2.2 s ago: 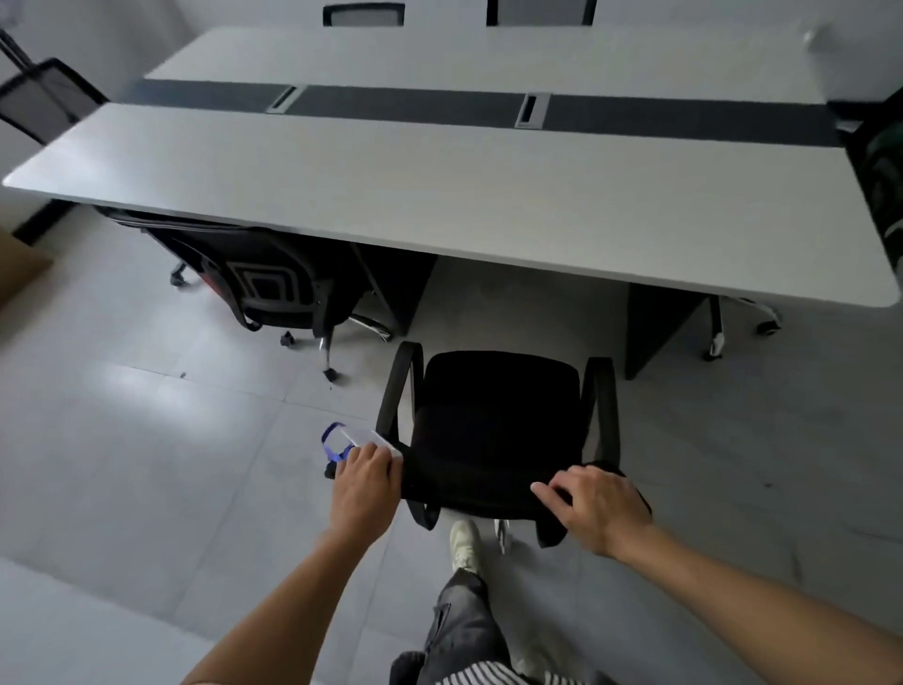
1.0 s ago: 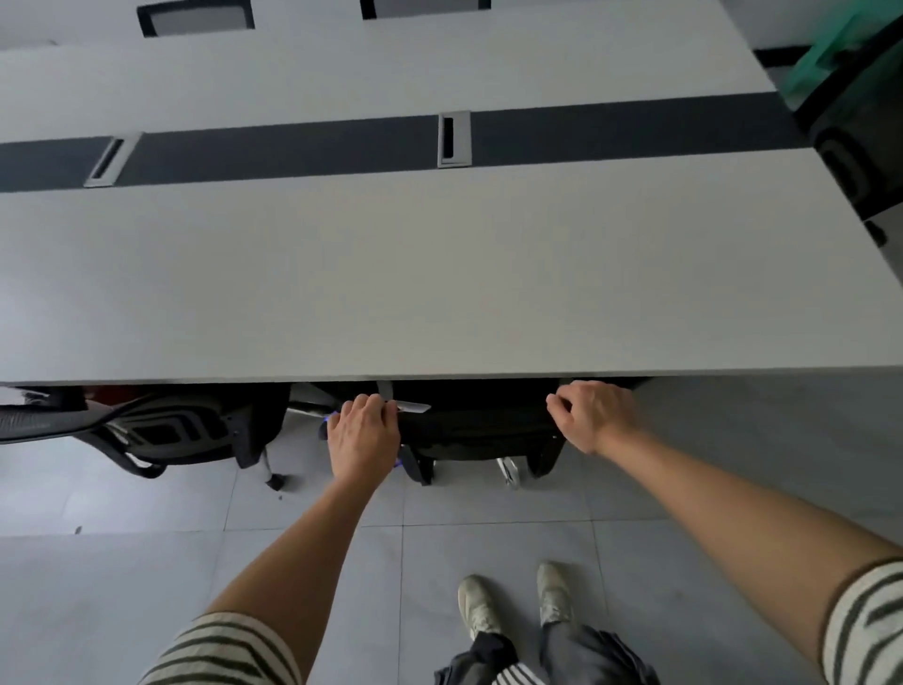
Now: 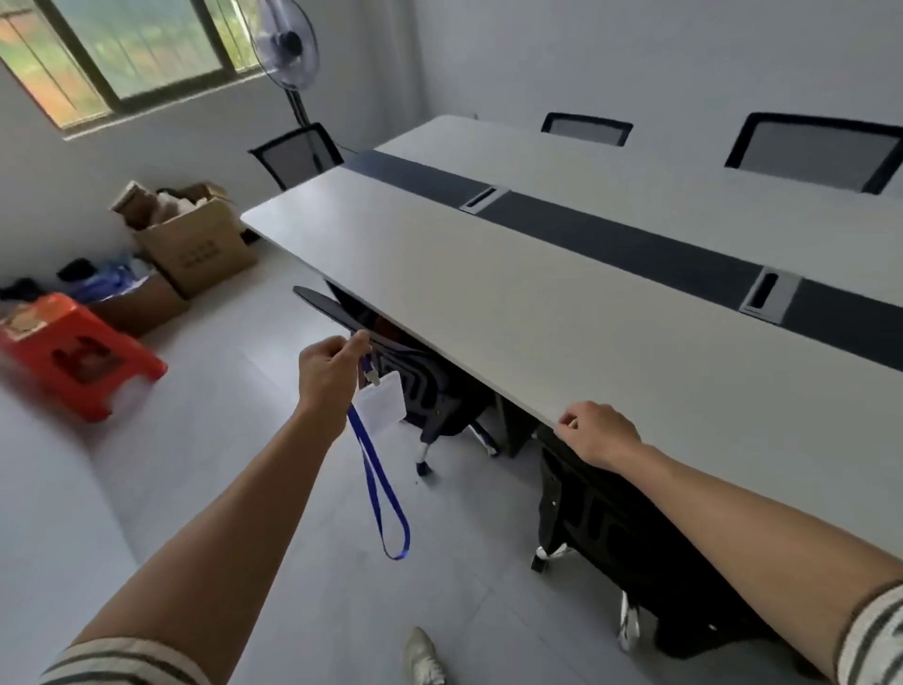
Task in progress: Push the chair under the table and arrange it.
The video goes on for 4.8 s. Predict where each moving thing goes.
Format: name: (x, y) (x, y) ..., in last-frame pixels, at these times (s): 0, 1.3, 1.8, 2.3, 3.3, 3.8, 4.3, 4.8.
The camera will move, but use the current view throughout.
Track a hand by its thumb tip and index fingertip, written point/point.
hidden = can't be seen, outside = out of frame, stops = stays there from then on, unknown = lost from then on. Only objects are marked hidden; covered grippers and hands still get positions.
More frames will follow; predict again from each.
black mesh office chair: (642, 544) (493, 425) stops
black mesh office chair: (416, 379) (362, 354) (337, 369) (287, 391) (342, 341) (360, 328) (330, 311) (298, 283)
badge with blue lanyard: (377, 424) (213, 339) (199, 368) (162, 410) (260, 328) (290, 311) (234, 285) (120, 248)
left hand: (365, 332)/(369, 359) (230, 308)/(227, 316) (233, 337)/(231, 344) (185, 362)/(186, 376) (283, 302)/(284, 310) (312, 290)/(306, 295) (251, 261)/(247, 266) (140, 222)/(137, 226)
right hand: (560, 428)/(560, 432) (346, 337)/(343, 328) (297, 384)/(300, 367) (245, 434)/(254, 409) (350, 369)/(361, 350) (385, 351)/(391, 337) (297, 288)/(313, 283) (207, 234)/(217, 235)

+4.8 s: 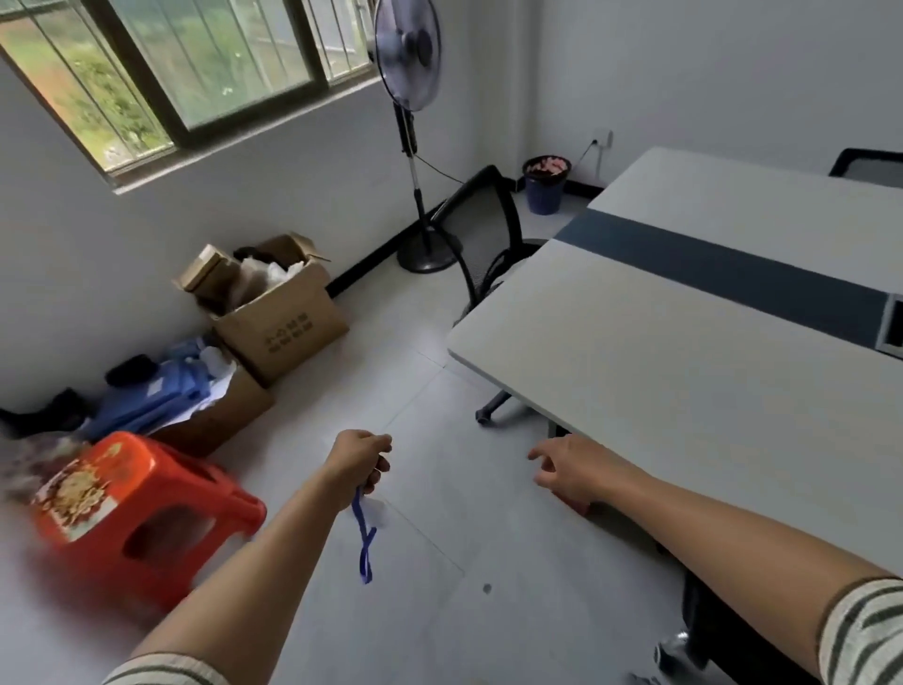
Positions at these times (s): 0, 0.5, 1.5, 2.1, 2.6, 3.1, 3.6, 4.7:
black mesh office chair: (490, 247) (490, 247) (492, 266) (499, 278) (458, 284) (412, 307) (426, 312) (529, 319)
badge with blue lanyard: (367, 523) (334, 369) (345, 195) (406, 178) (395, 187) (343, 209) (350, 205) (465, 177)
left hand: (387, 445)/(387, 459) (336, 321)/(336, 329) (370, 180)/(367, 182) (425, 166)/(422, 166) (422, 173)/(417, 178) (365, 195)/(367, 196) (370, 193)/(375, 192) (487, 166)/(496, 167)
right hand: (534, 472)/(528, 455) (447, 334)/(449, 329) (439, 197)/(464, 197) (441, 206)/(460, 200) (393, 215)/(408, 203) (328, 235)/(345, 238) (340, 231)/(354, 236) (459, 202)/(474, 212)

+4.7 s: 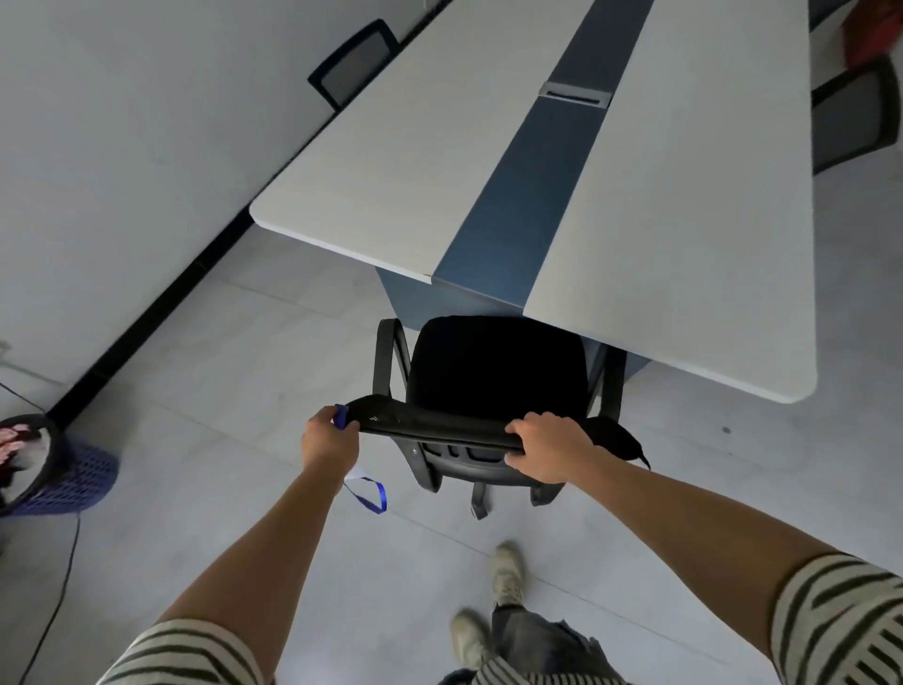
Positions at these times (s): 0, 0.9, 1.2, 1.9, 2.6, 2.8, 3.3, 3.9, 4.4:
black mesh office chair: (491, 403) (457, 383) (457, 383) hidden hidden hidden hidden hidden hidden
black mesh office chair: (354, 65) (354, 65) (354, 65) (354, 65) (342, 92) (362, 97) (377, 117) (323, 143) (303, 165)
badge with blue lanyard: (363, 486) (48, 380) (27, 292) (77, 117) (160, 38) (193, 25) (229, 13) (256, 36) (207, 69)
left hand: (351, 424)/(344, 411) (37, 318)/(43, 319) (24, 235)/(28, 239) (89, 78)/(92, 83) (183, 14)/(182, 19) (212, 1)/(213, 6) (253, 4)/(250, 7) (265, 32)/(267, 35) (227, 57)/(238, 60)
right hand: (502, 453)/(506, 423) (187, 307)/(206, 298) (170, 241)/(189, 236) (194, 114)/(213, 117) (264, 46)/(284, 44) (293, 40)/(318, 42) (309, 68)/(326, 63) (228, 91)/(255, 95) (202, 106)/(226, 106)

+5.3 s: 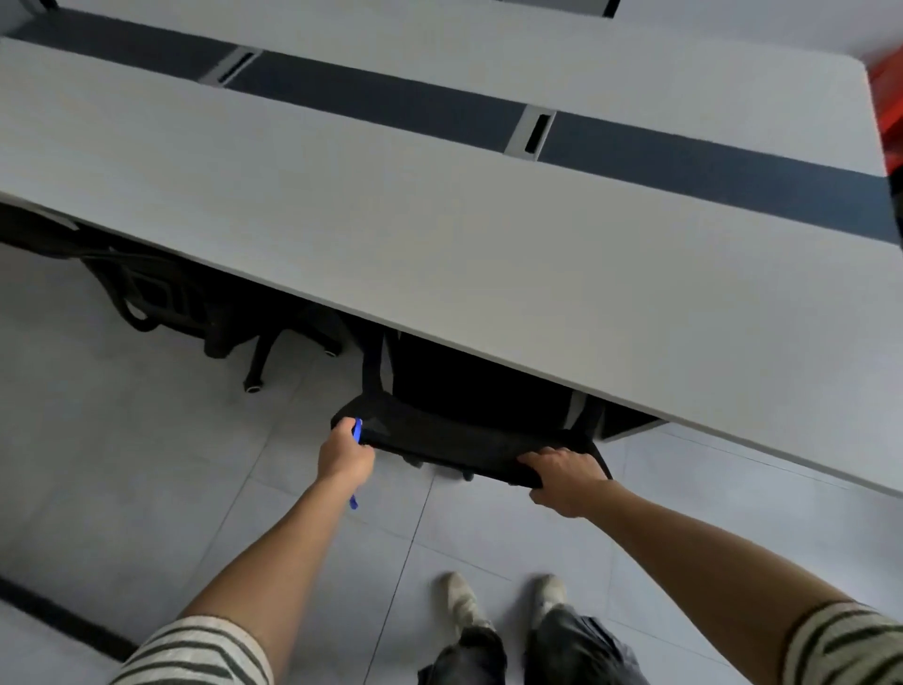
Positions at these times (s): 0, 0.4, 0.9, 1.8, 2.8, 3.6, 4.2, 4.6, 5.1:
black mesh office chair: (476, 421) (455, 419) (461, 397) stops
black mesh office chair: (169, 297) (169, 297) (169, 297) (79, 260) (83, 293) (23, 354) outside outside outside
badge with blue lanyard: (354, 473) (320, 444) (40, 506) outside outside outside outside outside outside
left hand: (357, 448)/(356, 423) (297, 402)/(300, 390) (18, 437)/(21, 444) outside outside outside outside outside outside
right hand: (533, 489)/(520, 453) (456, 466)/(466, 438) (211, 366)/(212, 362) outside (2, 306)/(10, 291) outside outside outside outside

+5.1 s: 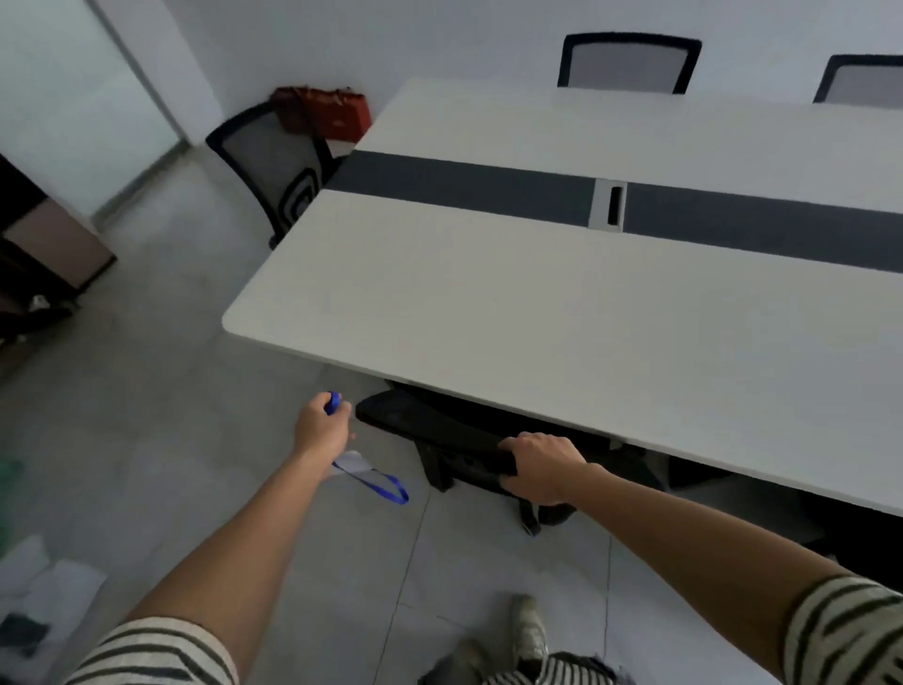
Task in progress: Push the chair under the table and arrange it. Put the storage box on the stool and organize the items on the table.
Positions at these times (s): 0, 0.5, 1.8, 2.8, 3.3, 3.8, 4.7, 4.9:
black mesh office chair: (487, 449) (408, 440) hidden hidden hidden hidden hidden hidden
badge with blue lanyard: (360, 469) (111, 476) outside outside outside outside outside outside
left hand: (341, 406)/(345, 407) (33, 414)/(38, 414) outside outside outside outside outside outside
right hand: (497, 476)/(496, 443) (217, 418)/(227, 405) outside outside outside outside outside outside

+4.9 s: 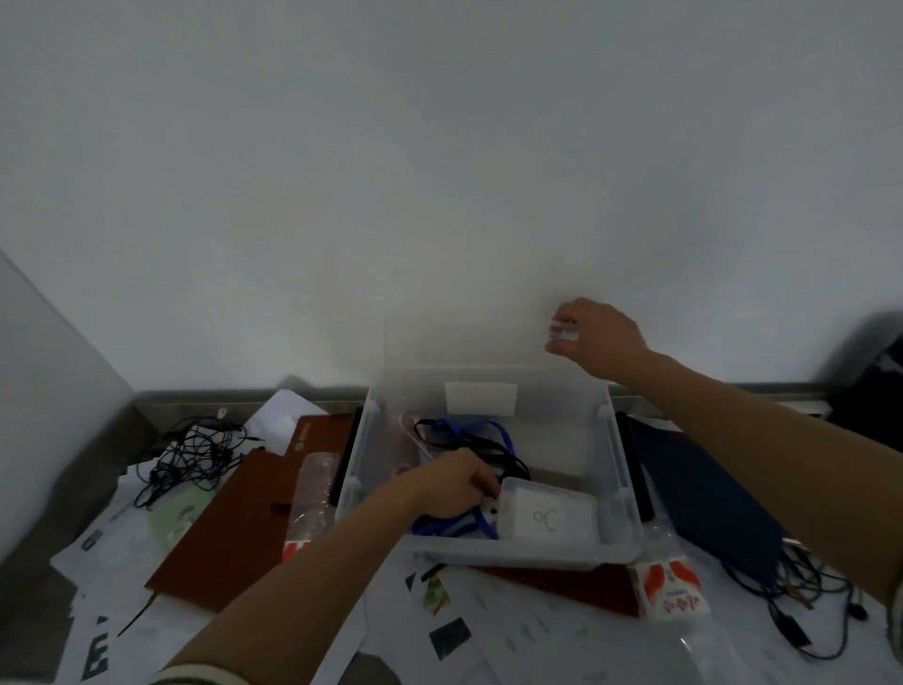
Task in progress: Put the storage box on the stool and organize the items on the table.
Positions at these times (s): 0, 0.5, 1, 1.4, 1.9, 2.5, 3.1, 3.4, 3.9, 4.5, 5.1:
badge with blue lanyard: (511, 514) (500, 504) (500, 504) (500, 504) (500, 504) (500, 504) (368, 670) outside outside outside outside
clear plastic storage box: (488, 483) (488, 483) (488, 483) (493, 486) (490, 483) (489, 487) (338, 616) outside outside outside outside
clear plastic box lid: (483, 353) (464, 381) (477, 462) (490, 452) (488, 452) (488, 454) (326, 602) outside outside outside outside
left hand: (479, 488)/(497, 492) (320, 374)/(339, 385) (376, 439)/(357, 441) (376, 429)/(368, 434) (377, 419)/(370, 422) (379, 418)/(362, 420) (42, 673)/outside outside outside outside outside
right hand: (545, 345)/(554, 333) (565, 392)/(568, 381) (540, 569)/(559, 543) (589, 448)/(630, 420) (586, 433)/(611, 442) (589, 433)/(611, 444) (438, 459)/(453, 424) outside/(205, 674) outside outside outside

